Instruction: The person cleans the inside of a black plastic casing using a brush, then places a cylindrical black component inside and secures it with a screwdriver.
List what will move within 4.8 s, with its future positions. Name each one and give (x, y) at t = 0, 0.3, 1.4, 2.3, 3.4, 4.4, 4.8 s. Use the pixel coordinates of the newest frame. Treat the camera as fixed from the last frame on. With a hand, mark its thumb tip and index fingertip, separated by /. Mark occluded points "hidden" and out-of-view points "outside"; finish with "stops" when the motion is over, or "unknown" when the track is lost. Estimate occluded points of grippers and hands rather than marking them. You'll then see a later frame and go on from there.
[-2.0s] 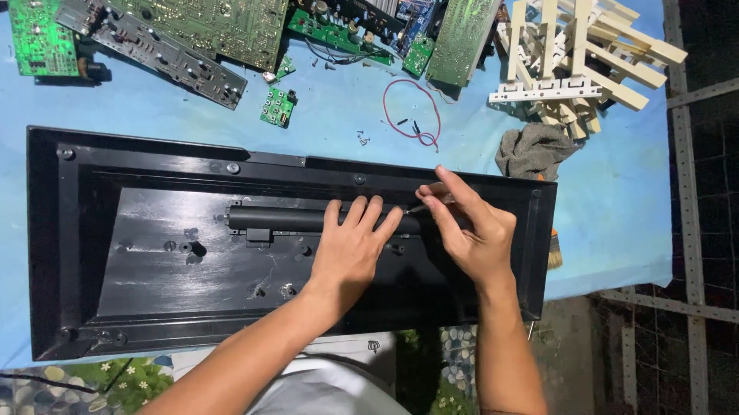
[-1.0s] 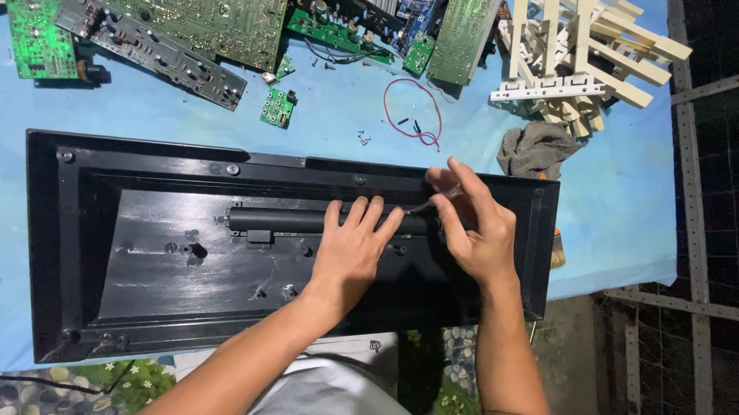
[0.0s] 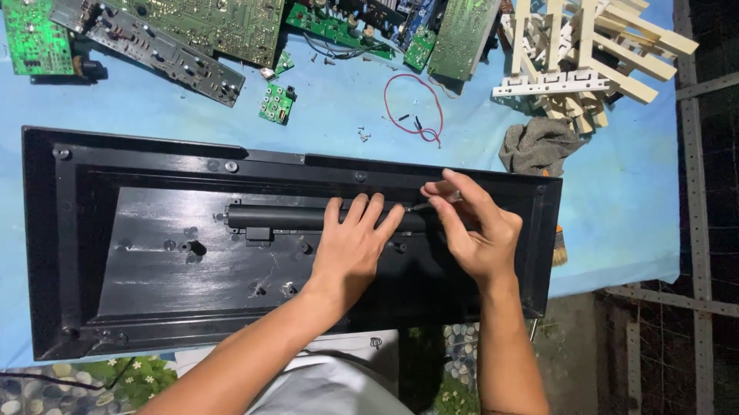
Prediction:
small screwdriver with clear handle and brass cap: (438, 202) (439, 203) (444, 202) (389, 121) (398, 120) (429, 245) (426, 247)
left hand: (384, 225)/(397, 207) (387, 227)/(398, 210) (379, 229)/(398, 208) (314, 241)/(311, 197) (311, 235)/(322, 199) stops
right hand: (435, 197)/(444, 170) (435, 196)/(441, 166) (442, 194)/(457, 165) (376, 138)/(374, 125) (381, 130)/(387, 130) (423, 246)/(422, 243) (424, 241)/(420, 238)

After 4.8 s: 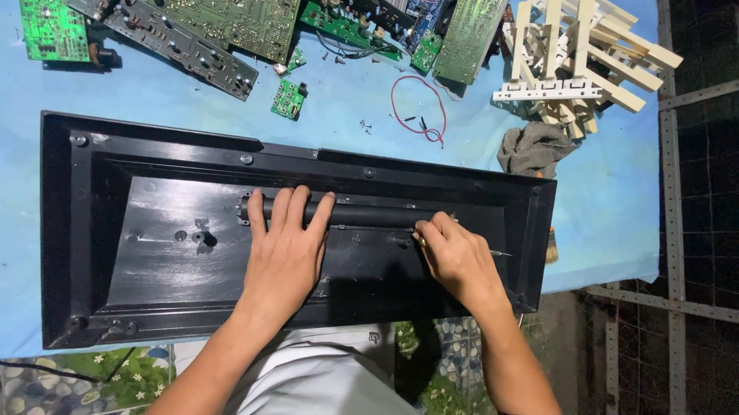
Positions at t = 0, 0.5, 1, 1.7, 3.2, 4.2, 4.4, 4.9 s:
small screwdriver with clear handle and brass cap: (426, 242) (422, 253) (422, 254) (426, 258) (482, 240) (463, 233) stops
right hand: (424, 236)/(420, 233) (417, 232)/(416, 230) (417, 232)/(416, 233) (418, 229)/(419, 232) (477, 232)/(478, 221) (460, 227)/(474, 209) stops

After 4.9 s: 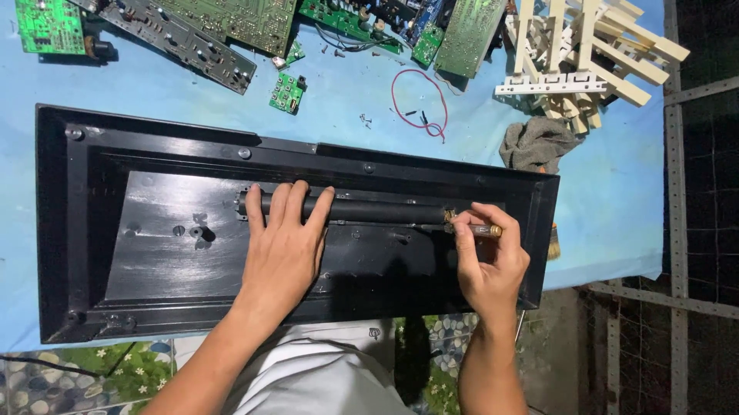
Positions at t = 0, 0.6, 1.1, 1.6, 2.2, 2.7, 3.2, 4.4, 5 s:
small screwdriver with clear handle and brass cap: (463, 229) (462, 220) (452, 216) (453, 221) stops
left hand: (320, 224)/(330, 191) (320, 224)/(328, 190) (309, 240)/(312, 191) stops
right hand: (461, 221)/(475, 205) (462, 208)/(478, 196) (446, 206)/(467, 179) (436, 214)/(445, 186) (433, 220)/(449, 189) (436, 226)/(439, 201) (434, 220)/(445, 193) (445, 218)/(459, 187) (441, 220)/(464, 185)

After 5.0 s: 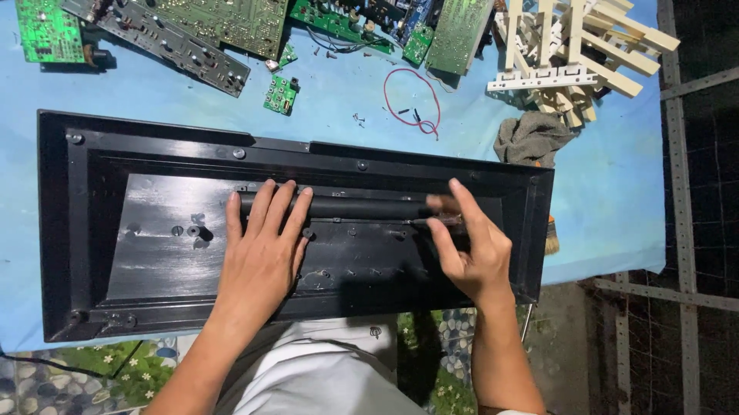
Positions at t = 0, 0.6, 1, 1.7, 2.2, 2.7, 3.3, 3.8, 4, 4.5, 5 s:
small screwdriver with clear handle and brass cap: (443, 220) (443, 219) (443, 221) (485, 196) (384, 107) (378, 101) (389, 93) (369, 178) (369, 183) (367, 192) (368, 191)
small metal screw: hidden hidden hidden hidden hidden (359, 111) (368, 115) (341, 188) stops
left hand: (303, 237)/(310, 188) (303, 238)/(310, 189) (303, 237)/(310, 190) (304, 234)/(311, 187) (301, 231)/(308, 186) (301, 229)/(309, 186) (301, 228)/(309, 185) (302, 229)/(310, 185) (302, 230)/(310, 186) (310, 237)/(320, 188) (319, 215)/(330, 189)
right hand: (432, 216)/(453, 180) (432, 213)/(450, 184) (430, 217)/(443, 184) (488, 185)/(503, 155) (375, 121)/(366, 105) (367, 114)/(360, 106) (367, 104)/(376, 100) (356, 187)/(345, 184) (354, 189)/(342, 182) stops

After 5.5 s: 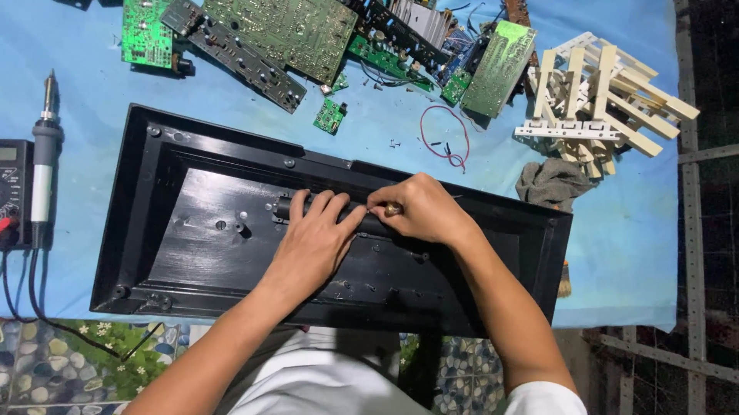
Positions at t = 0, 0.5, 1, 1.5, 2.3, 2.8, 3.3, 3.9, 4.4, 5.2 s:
small screwdriver with clear handle and brass cap: (395, 209) (390, 209) (390, 208) (388, 210) (404, 221) (408, 214) (408, 211) (450, 192) (404, 208) (400, 209)
right hand: (381, 211)/(371, 206) (379, 212)/(373, 206) (380, 214)/(371, 206) (381, 215)/(370, 207) (397, 223)/(377, 215) (391, 221)/(376, 214) (388, 222)/(374, 214) (449, 192)/(438, 174) (410, 204)/(403, 190) (406, 204)/(398, 191)

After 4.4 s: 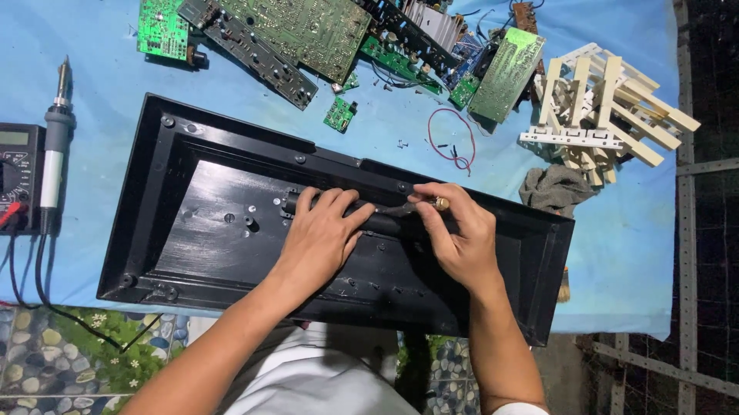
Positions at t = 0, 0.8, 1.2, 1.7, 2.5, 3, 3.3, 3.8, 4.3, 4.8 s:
right hand: (420, 203)/(414, 189) (416, 203)/(409, 189) (416, 203)/(409, 189) (415, 204)/(409, 192) (411, 200)/(417, 176) (404, 203)/(401, 177) (400, 204)/(399, 178) (401, 200)/(407, 173) (398, 200)/(403, 176) (396, 202)/(410, 197)

